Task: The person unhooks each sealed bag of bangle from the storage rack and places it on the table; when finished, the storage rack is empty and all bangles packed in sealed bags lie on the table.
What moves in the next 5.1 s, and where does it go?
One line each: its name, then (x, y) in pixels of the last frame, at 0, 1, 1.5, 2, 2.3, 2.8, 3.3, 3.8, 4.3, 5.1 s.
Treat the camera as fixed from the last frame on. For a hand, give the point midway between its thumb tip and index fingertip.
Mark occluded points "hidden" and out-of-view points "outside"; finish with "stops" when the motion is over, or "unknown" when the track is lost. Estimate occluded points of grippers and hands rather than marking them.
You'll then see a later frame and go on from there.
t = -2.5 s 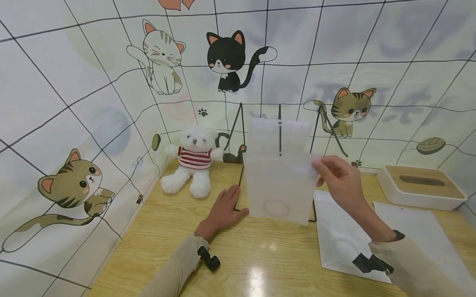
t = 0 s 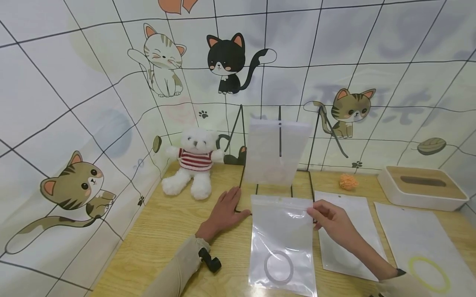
clear sealed bag with gray-purple bangle: (282, 245) (283, 257) (282, 263) (280, 267) (278, 268) (278, 270) (280, 270) stops
right hand: (311, 212) (309, 222) (308, 229) (308, 241) (309, 249) (311, 254) (313, 250) (314, 249) (308, 225) (307, 211)

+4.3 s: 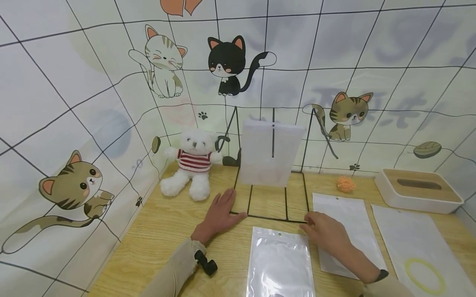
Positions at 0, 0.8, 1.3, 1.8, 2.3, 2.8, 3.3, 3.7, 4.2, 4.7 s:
clear sealed bag with pale pink bangle: (269, 155) (269, 155) (269, 155) (269, 155) (269, 155) (269, 155) (269, 156) (268, 161) (267, 167) (267, 173)
right hand: (306, 227) (305, 213) stops

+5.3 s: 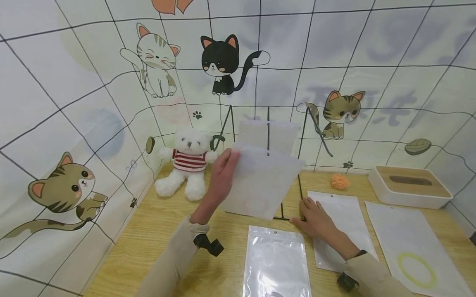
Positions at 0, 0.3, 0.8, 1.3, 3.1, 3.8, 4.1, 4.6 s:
clear sealed bag with pale pink bangle: (260, 183) (256, 195) (236, 201) (199, 201) (160, 242) stops
left hand: (240, 158) (236, 167) (211, 170) (171, 170) (148, 200) (150, 207) (151, 209) (153, 209)

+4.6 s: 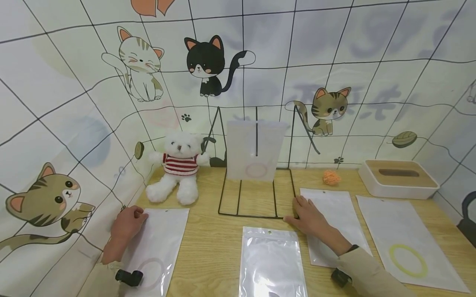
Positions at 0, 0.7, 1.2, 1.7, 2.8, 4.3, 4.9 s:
clear sealed bag with rose-pink bangle: (255, 151) (255, 151) (255, 151) (255, 151) (256, 150) (249, 166) (247, 175)
left hand: (145, 216) (150, 197) (187, 182) (214, 164) (239, 131) (229, 143) (227, 150)

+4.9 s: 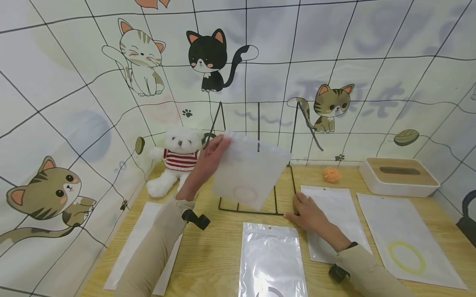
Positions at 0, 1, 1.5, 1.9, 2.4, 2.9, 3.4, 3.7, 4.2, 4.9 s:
clear sealed bag with rose-pink bangle: (248, 171) (241, 185) (224, 191) (211, 194) (209, 192) (211, 194) (211, 210) (211, 223) (209, 238) (209, 253)
left hand: (228, 146) (224, 162) (205, 164) (191, 166) (191, 165) (192, 165) (197, 176) (200, 186) (197, 202) (194, 216)

